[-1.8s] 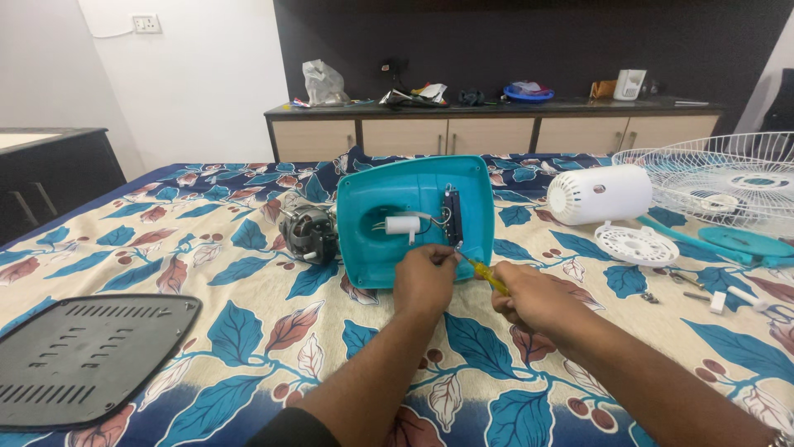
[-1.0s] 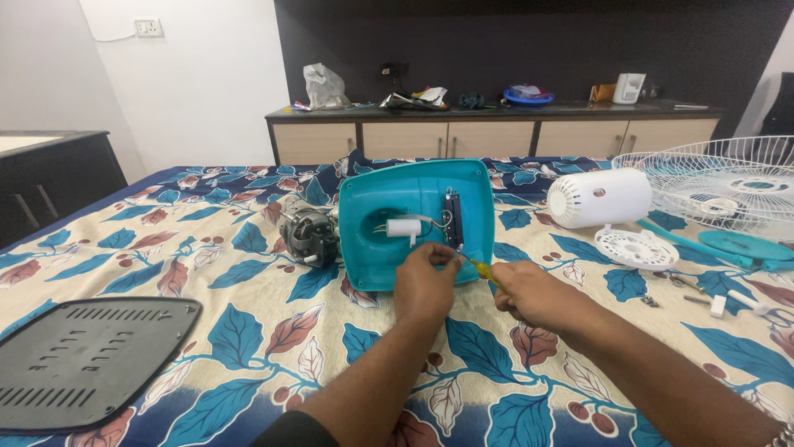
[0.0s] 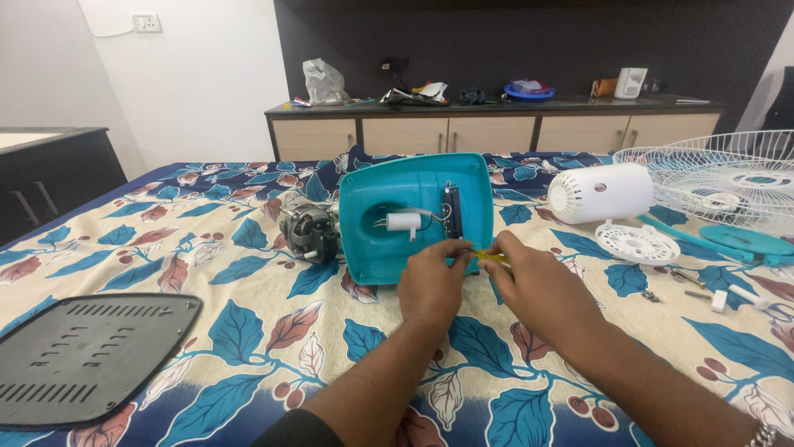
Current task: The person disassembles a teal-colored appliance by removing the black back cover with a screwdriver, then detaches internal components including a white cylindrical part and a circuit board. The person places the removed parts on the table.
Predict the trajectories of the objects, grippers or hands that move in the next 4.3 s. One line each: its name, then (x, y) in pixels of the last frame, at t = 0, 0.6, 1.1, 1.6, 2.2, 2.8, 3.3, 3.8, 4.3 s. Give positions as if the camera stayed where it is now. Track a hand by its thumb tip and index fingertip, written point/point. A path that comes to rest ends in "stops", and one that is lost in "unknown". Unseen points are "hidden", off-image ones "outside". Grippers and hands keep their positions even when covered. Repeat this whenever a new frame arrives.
yellow-handled screwdriver: (485, 256) (480, 258) (471, 247) (471, 251) hidden hidden hidden (468, 260) (471, 266)
left hand: (470, 255)/(467, 245) (462, 258)/(463, 244) (399, 196)/(372, 172) (347, 179)/(340, 170) (462, 286)/(473, 249) (469, 273)/(480, 252) (467, 271)/(473, 250) (471, 272)/(468, 250) (469, 269)/(462, 249)
right hand: (491, 270)/(503, 264) (483, 275)/(497, 272) (484, 270)/(472, 245) (487, 279)/(479, 276) (483, 295)/(465, 281) (484, 296)/(470, 277) (488, 295)/(468, 276) (480, 291)/(474, 270) (485, 288)/(478, 265)

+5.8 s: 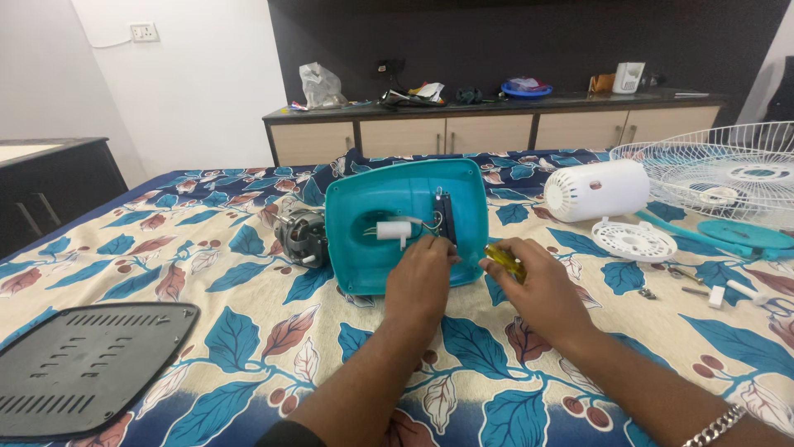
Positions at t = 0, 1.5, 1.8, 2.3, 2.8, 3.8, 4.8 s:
yellow-handled screwdriver: (501, 258) (482, 268) (523, 252) (493, 260) (484, 264) (475, 271) (467, 273)
right hand: (484, 264)/(496, 250) (485, 280)/(480, 262) (525, 233)/(514, 240) (478, 269)/(486, 254) (469, 279)/(477, 261) (462, 284)/(472, 266) (465, 293)/(458, 257)

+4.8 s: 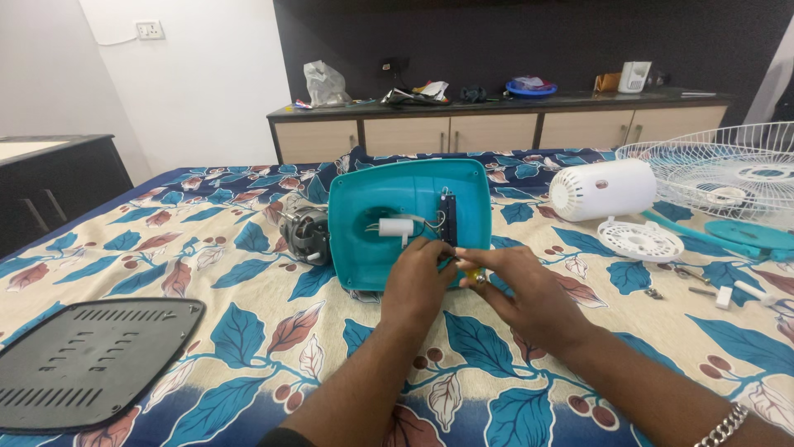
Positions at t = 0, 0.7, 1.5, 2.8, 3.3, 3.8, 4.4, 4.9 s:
yellow-handled screwdriver: (473, 272) (500, 263) (412, 333) (508, 219) (493, 206) (458, 234) (430, 259) (434, 259)
left hand: (453, 266)/(449, 252) (464, 268)/(453, 258) (151, 315)/(147, 307) (380, 235)/(378, 214) (431, 242)/(431, 187) (382, 258)/(379, 215) (395, 249)/(351, 199) (374, 258)/(319, 197)
right hand: (471, 291)/(463, 256) (486, 271)/(482, 255) (405, 351)/(402, 338) (516, 192)/(505, 215) (486, 207)/(490, 200) (454, 242)/(461, 226) (423, 277)/(427, 257) (423, 274)/(438, 254)

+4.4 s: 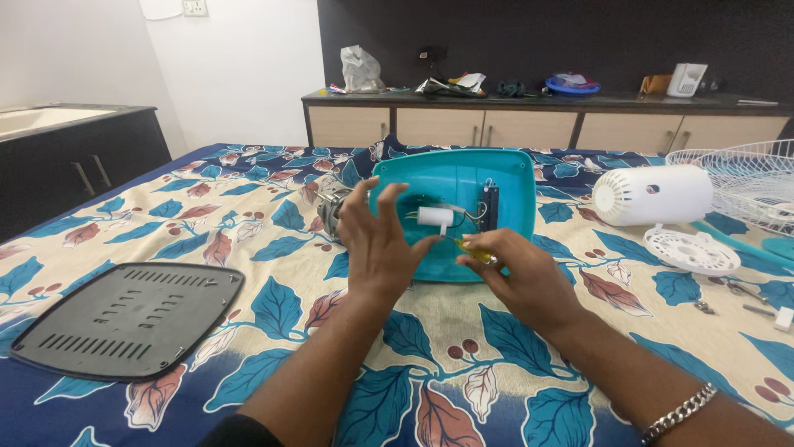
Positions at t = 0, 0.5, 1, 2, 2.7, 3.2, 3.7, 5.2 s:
yellow-handled screwdriver: (473, 251) (476, 251) (475, 249) (472, 244) (472, 245) (462, 247) (456, 248) hidden
left hand: (434, 238)/(398, 184) (412, 246)/(365, 180) (409, 240)/(369, 179) (401, 236)/(371, 182) (401, 237)/(371, 182) (386, 234)/(375, 175) stops
right hand: (463, 268)/(470, 249) (464, 265)/(480, 246) (464, 260)/(463, 236) (464, 264)/(477, 255) (461, 265)/(476, 253) (456, 284)/(447, 256) (455, 286)/(445, 269) (439, 267)/(470, 269)

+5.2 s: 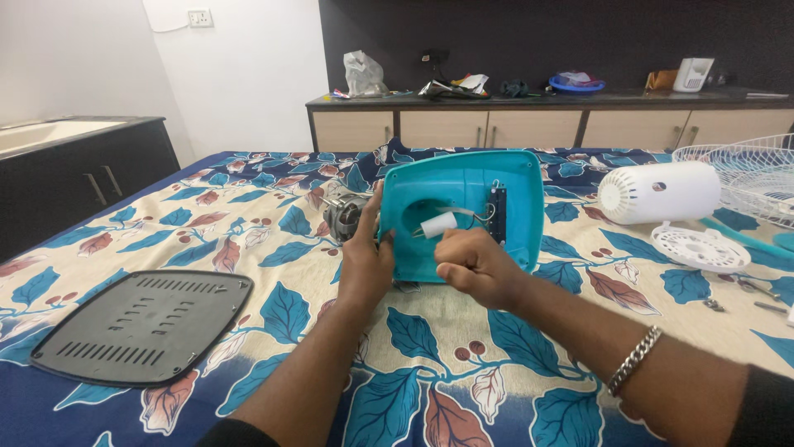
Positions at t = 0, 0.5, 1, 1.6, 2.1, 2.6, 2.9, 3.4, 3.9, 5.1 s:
yellow-handled screwdriver: hidden (469, 270) (473, 261) (470, 259) (465, 254) (454, 251) (461, 250) (439, 256) (447, 265) (470, 245)
teal fan base with motor: (460, 217) (459, 216) (460, 220) (456, 218) (454, 213) (454, 213) (445, 210) (446, 219) (464, 219) (465, 214)
left hand: (389, 234)/(375, 182) (388, 234)/(371, 183) (387, 237)/(372, 186) (388, 236)/(371, 186) (457, 263)/(464, 226) (450, 254)/(460, 241) (453, 252)/(458, 240) (454, 246)/(435, 244) (466, 254)/(450, 251) (409, 217)/(383, 210)
right hand: (441, 270)/(472, 272) (459, 291)/(464, 267) (459, 281)/(472, 268) (473, 278)/(475, 272) (468, 274)/(470, 262) (510, 207)/(541, 181) (512, 241)/(514, 221) (512, 253)/(510, 226) (525, 223)/(560, 191) (469, 259)/(459, 235)

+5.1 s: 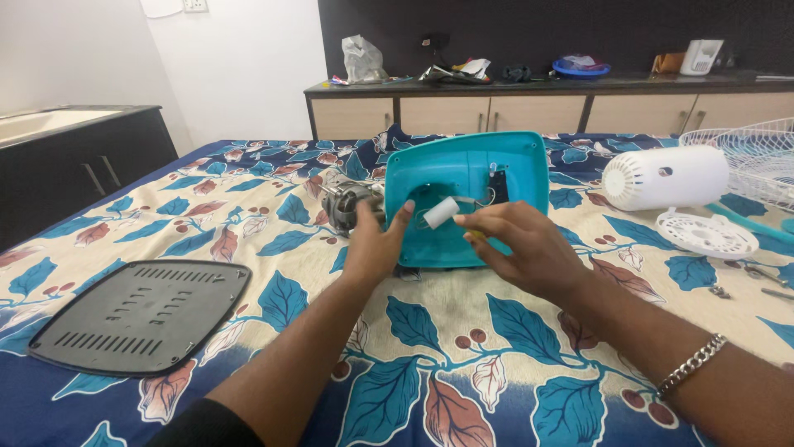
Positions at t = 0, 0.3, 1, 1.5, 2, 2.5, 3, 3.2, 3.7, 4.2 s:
yellow-handled screwdriver: (471, 231) (472, 233) (463, 241) (469, 242) (470, 250) (471, 250) (471, 250) (482, 257) (523, 223) (490, 254)
white cylindrical capacitor: (440, 212) (440, 212) (440, 212) (440, 212) (440, 212) (440, 212) (440, 212) (440, 212) (444, 244) (454, 255)
left hand: (409, 203)/(382, 196) (395, 202)/(396, 205) (387, 206)/(387, 211) (389, 207)/(389, 213) (390, 208)/(388, 216) (392, 208)/(389, 216) (396, 210)/(380, 214) (400, 207)/(351, 198) (453, 249)/(442, 225) (450, 236)/(448, 234)
right hand: (470, 245)/(460, 221) (471, 253)/(459, 224) (462, 281)/(451, 251) (470, 279)/(470, 254) (468, 272)/(461, 256) (477, 270)/(460, 261) (473, 270)/(455, 237) (481, 273)/(456, 255) (507, 226)/(500, 224) (472, 259)/(466, 250)

